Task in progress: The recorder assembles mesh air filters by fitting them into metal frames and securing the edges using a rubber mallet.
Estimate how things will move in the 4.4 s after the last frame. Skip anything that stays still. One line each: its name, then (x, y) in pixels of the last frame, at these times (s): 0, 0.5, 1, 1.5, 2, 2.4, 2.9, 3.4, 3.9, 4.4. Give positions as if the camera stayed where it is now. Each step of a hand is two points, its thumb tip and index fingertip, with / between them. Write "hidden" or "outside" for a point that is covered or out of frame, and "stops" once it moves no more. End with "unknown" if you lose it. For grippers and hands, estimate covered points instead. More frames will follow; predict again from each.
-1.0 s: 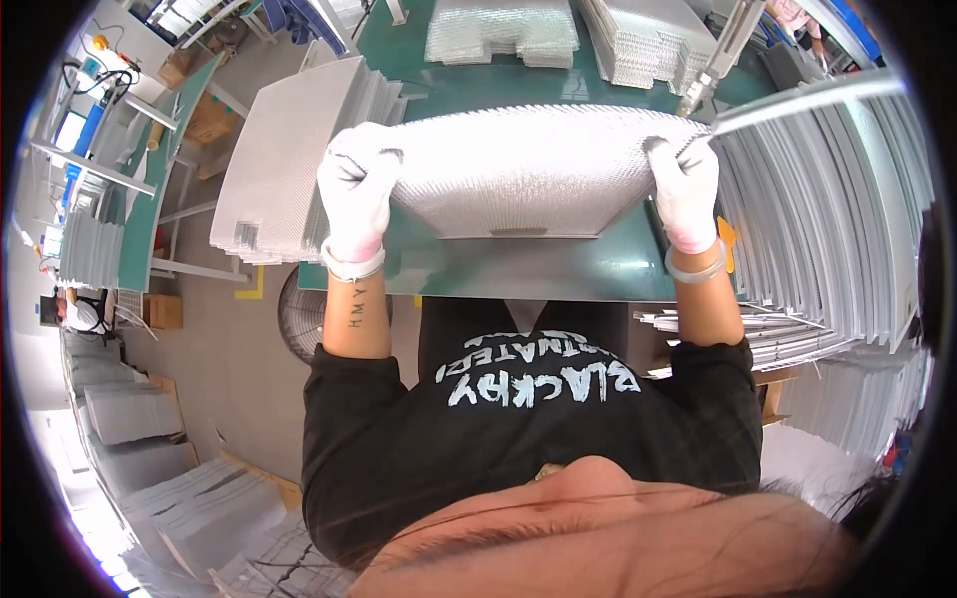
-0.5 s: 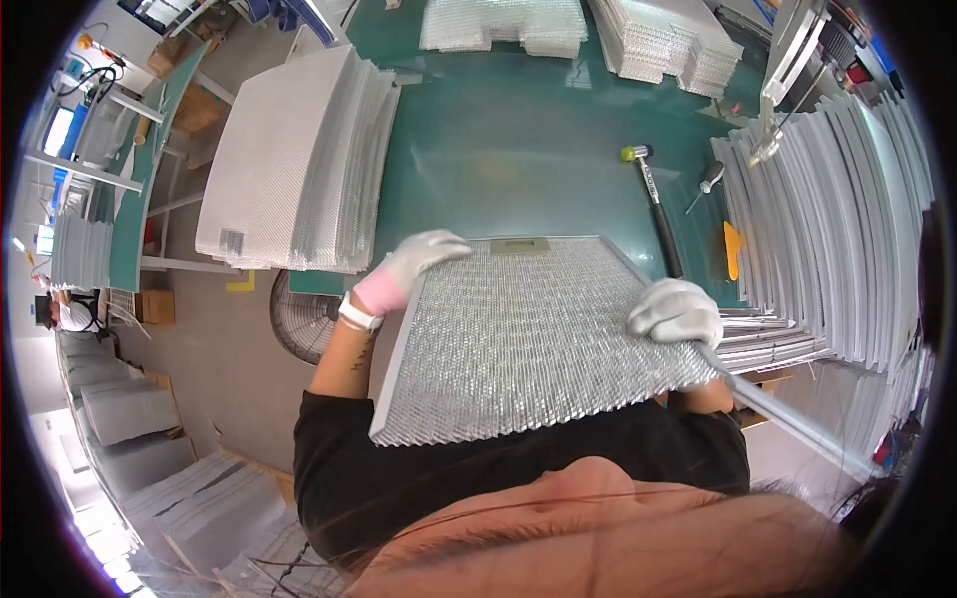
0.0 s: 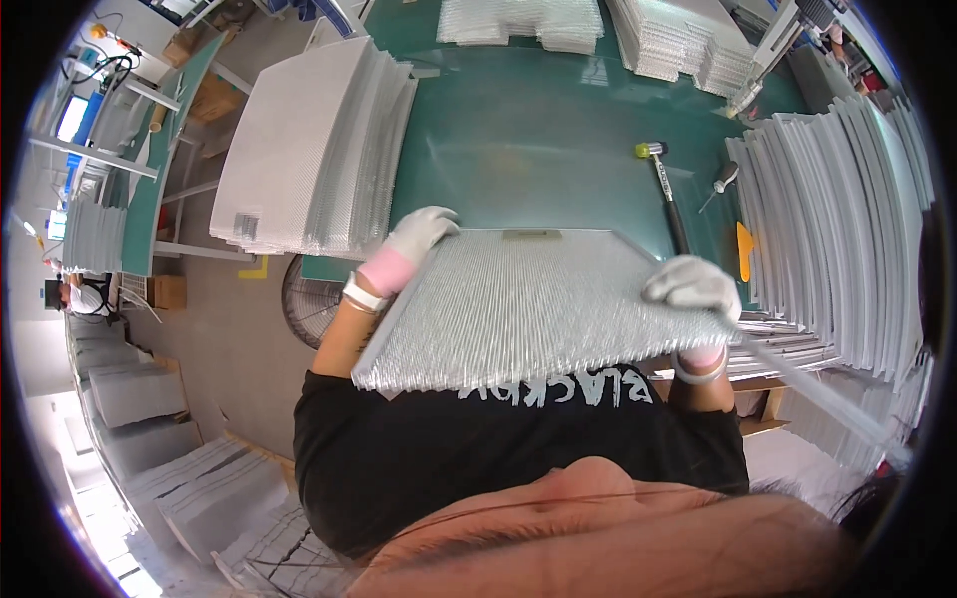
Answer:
metal-framed mesh air filter: (526, 303) (535, 175) (541, 142) (538, 169) (538, 181) (548, 213) (535, 204) (526, 183) (519, 180) (546, 171)
left hand: (441, 240)/(451, 235) (401, 148)/(385, 128) (473, 222)/(436, 203) (405, 141)/(401, 128) (390, 141)/(375, 159) (442, 190)/(443, 168) (447, 143)/(354, 113) (408, 115)/(361, 79) (402, 113)/(371, 80) (384, 113)/(357, 88)
right hand: (694, 326)/(669, 300) (681, 160)/(682, 152) (680, 124)/(684, 115) (680, 147)/(679, 141) (675, 168)/(741, 96) (686, 183)/(661, 145) (627, 160)/(540, 125) (628, 121)/(529, 83) (613, 129)/(521, 94) (727, 132)/(733, 88)

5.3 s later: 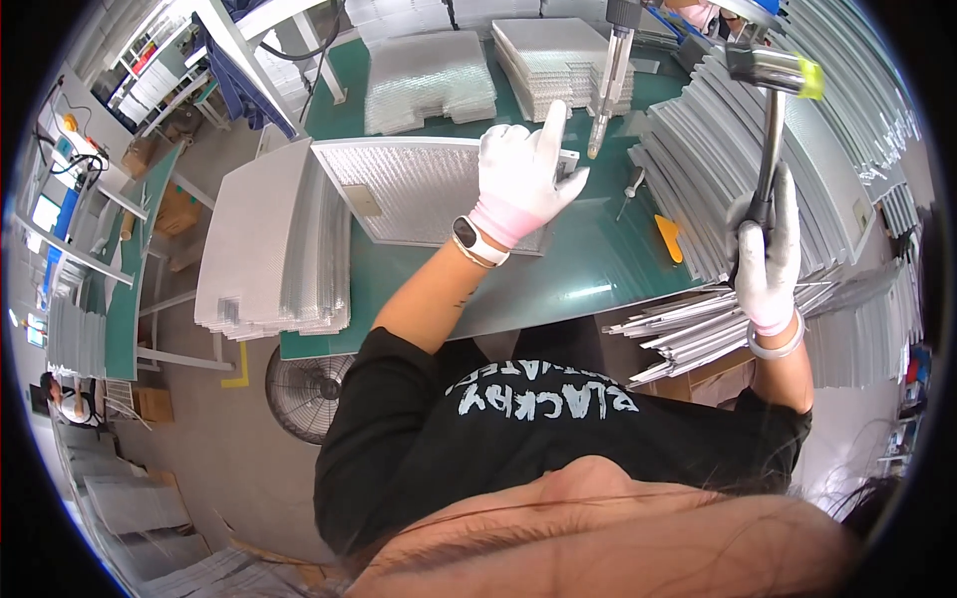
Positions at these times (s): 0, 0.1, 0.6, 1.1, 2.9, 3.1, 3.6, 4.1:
metal-framed mesh air filter: (441, 191) (440, 192) (430, 192) (432, 200) (836, 165) (836, 184) stops
rubber mallet with yellow-green tip: (769, 161) (744, 156) (723, 145) (601, 240) stops
left hand: (583, 175)/(559, 104) (582, 177)/(560, 106) (570, 192)/(550, 113) (572, 196)/(560, 165) (525, 336)/(524, 334) (520, 311)/(511, 302) (572, 308)/(567, 294) (628, 337)/(623, 307)
right hand: (739, 228)/(761, 160) (736, 224)/(757, 156) (712, 215)/(716, 161) (622, 268)/(612, 238) (882, 203)/(876, 198) (877, 214)/(883, 209) (677, 368)/(674, 361) (667, 370)/(683, 369)

